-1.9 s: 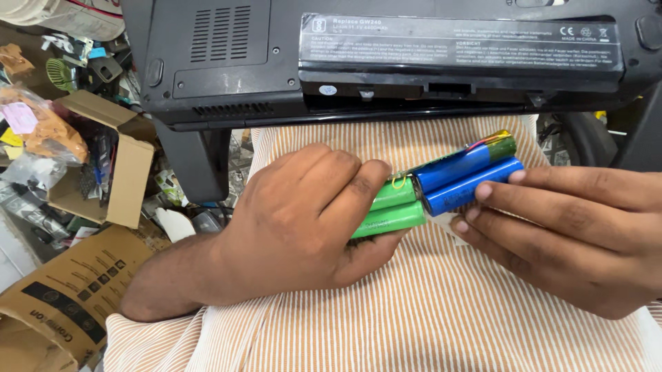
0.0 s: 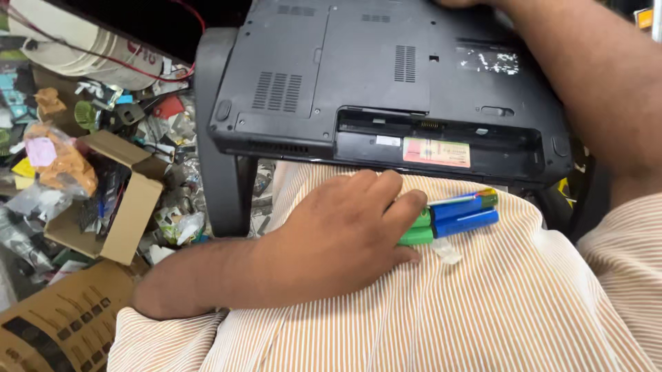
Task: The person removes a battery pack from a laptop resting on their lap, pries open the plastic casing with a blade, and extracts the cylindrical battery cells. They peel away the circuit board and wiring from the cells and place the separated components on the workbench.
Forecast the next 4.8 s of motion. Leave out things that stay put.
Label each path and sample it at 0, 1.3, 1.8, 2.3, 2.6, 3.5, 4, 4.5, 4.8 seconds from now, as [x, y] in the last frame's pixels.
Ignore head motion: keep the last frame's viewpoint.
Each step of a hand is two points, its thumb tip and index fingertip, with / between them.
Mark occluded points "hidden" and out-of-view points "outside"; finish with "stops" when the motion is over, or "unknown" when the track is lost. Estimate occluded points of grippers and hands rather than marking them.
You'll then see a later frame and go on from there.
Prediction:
blue and green battery cells with circuit board: [416, 224] [405, 238] [410, 233] [407, 156] [409, 156] [437, 168] [443, 174] [432, 177] [440, 176]
black laptop: [393, 83] hidden [397, 104] [405, 104] stops
left hand: [414, 265]/[417, 205] [431, 209]/[420, 198] [433, 210]/[425, 192] [422, 122]/[422, 117] [427, 124]/[424, 118] [448, 183]/[432, 157] [444, 183]/[441, 171] [426, 160]/[414, 167] [433, 178]/[427, 174]

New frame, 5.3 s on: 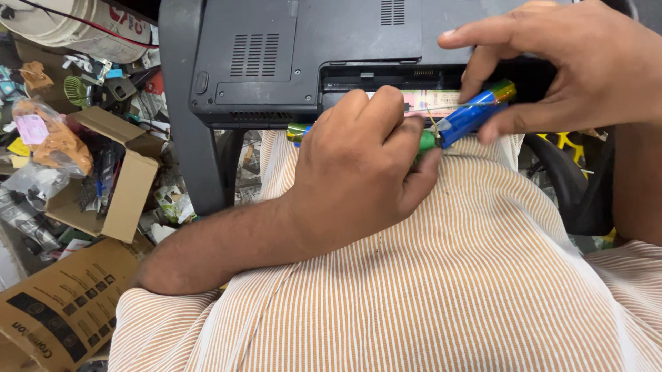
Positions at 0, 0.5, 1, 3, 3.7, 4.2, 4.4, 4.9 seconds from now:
blue and green battery cells with circuit board: [426, 136] [430, 131] [431, 136] [416, 126] [405, 130] [401, 129] [401, 129] [405, 132]
metal scalpel: hidden hidden hidden hidden [491, 215] [468, 211] [467, 209] [504, 191]
left hand: [434, 157]/[413, 131] [436, 147]/[410, 128] [405, 147]/[397, 154] [429, 152]/[425, 101] [410, 143]/[412, 103] [412, 142]/[411, 98] [412, 142]/[412, 96] [415, 147]/[416, 105]
right hand: [492, 135]/[447, 39] [469, 123]/[467, 99] [447, 129]/[463, 119] [519, 73]/[553, 35] [462, 200]/[490, 210] [457, 212]/[463, 217] [456, 207]/[467, 213] [480, 204]/[496, 200]

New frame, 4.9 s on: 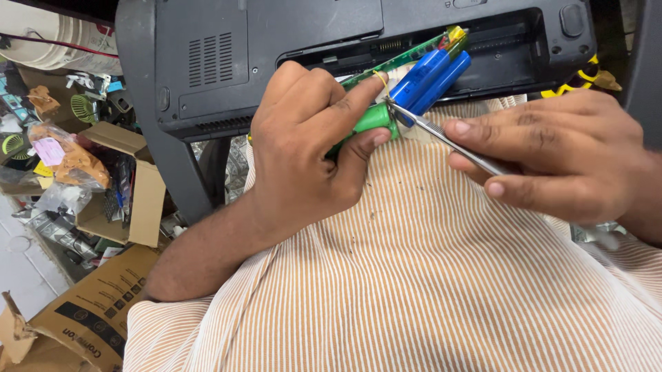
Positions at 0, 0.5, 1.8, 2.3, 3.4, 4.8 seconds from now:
blue and green battery cells with circuit board: [374, 116] [360, 130] [367, 213] [365, 213] [392, 241] [370, 225]
metal scalpel: [491, 167] [614, 89] [504, 288] [504, 290] [551, 329] [527, 293]
left hand: [389, 130]/[380, 84] [382, 148]/[378, 95] [367, 226]/[372, 201] [362, 227]/[364, 203] [369, 243]/[366, 218] [380, 239]/[372, 205]
right hand: [468, 184]/[481, 179] [562, 111]/[580, 88] [427, 247]/[463, 222] [433, 253]/[466, 227] [493, 252]/[502, 252] [463, 252]/[478, 224]

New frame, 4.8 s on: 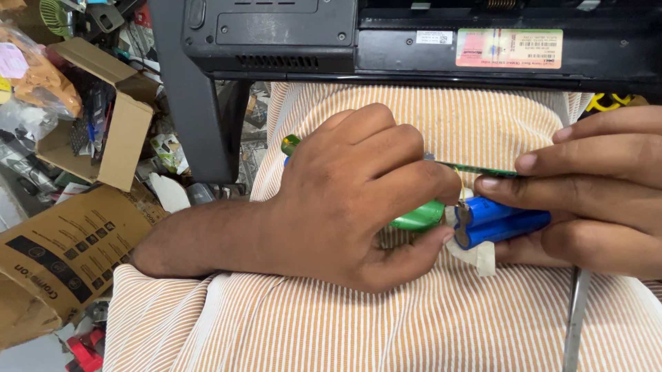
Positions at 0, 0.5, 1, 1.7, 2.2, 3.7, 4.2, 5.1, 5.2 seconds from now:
blue and green battery cells with circuit board: [419, 214] [417, 207] [408, 203] [428, 197] [450, 166] [483, 189] [470, 187] stops
metal scalpel: [577, 310] [557, 312] [565, 308] [640, 229] hidden [645, 236] [602, 266] [582, 257] [582, 258]
left hand: [443, 233]/[448, 196] [439, 231]/[447, 199] [415, 212]/[438, 184] [405, 251]/[436, 184] [373, 221]/[363, 131] [406, 228]/[413, 170] [406, 219]/[409, 168] [410, 216]/[412, 175] [412, 216]/[410, 175]
right hand: [507, 256]/[534, 231] [497, 261]/[507, 235] [486, 253]/[512, 230] [504, 209]/[559, 204] [562, 190]/[555, 127] [476, 219]/[484, 166] [453, 218]/[547, 214] [459, 226]/[552, 219] [461, 227]/[554, 219]

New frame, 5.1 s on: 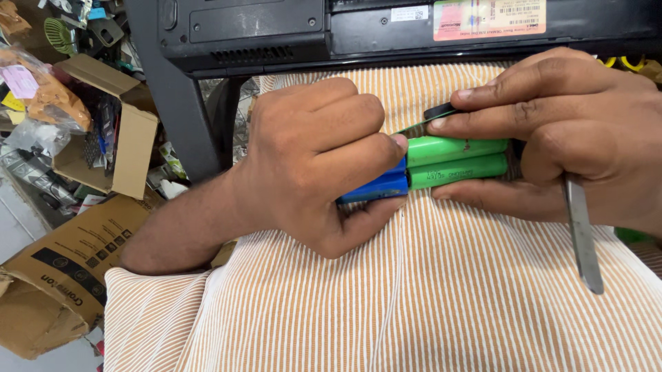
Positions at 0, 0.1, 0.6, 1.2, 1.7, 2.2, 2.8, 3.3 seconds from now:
blue and green battery cells with circuit board: [456, 161] [457, 161] [458, 160] [455, 158] [456, 151] [456, 148] [461, 147] [462, 149]
metal scalpel: [580, 227] [580, 228] [578, 227] [583, 231] [625, 206] hidden hidden hidden
left hand: [397, 197]/[392, 153] [398, 197]/[390, 153] [397, 197]/[385, 152] [404, 197]/[386, 149] [399, 196]/[372, 150] [402, 193]/[378, 150] [396, 197]/[374, 151] [398, 197]/[371, 155]
right hand: [452, 205]/[547, 190] [454, 206]/[548, 189] [445, 199]/[549, 190] [454, 204]/[547, 186] [470, 158]/[492, 138] [588, 12]/[582, 17] outside/[652, 22] outside

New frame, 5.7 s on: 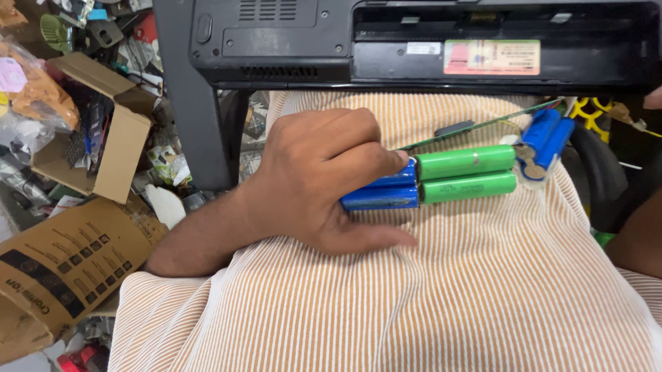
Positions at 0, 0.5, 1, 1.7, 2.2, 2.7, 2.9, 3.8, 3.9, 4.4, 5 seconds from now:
blue and green battery cells with circuit board: [465, 173] [469, 171] [463, 164] [503, 50] outside outside stops
black laptop: [424, 39] [424, 39] [424, 39] [424, 39] [424, 39] outside outside outside outside outside outside
metal scalpel: hidden hidden [603, 157] outside outside outside outside outside outside outside outside
left hand: [409, 248]/[392, 165] [361, 275]/[371, 138] [410, 220]/[409, 114] [434, 140]/[426, 8] unknown

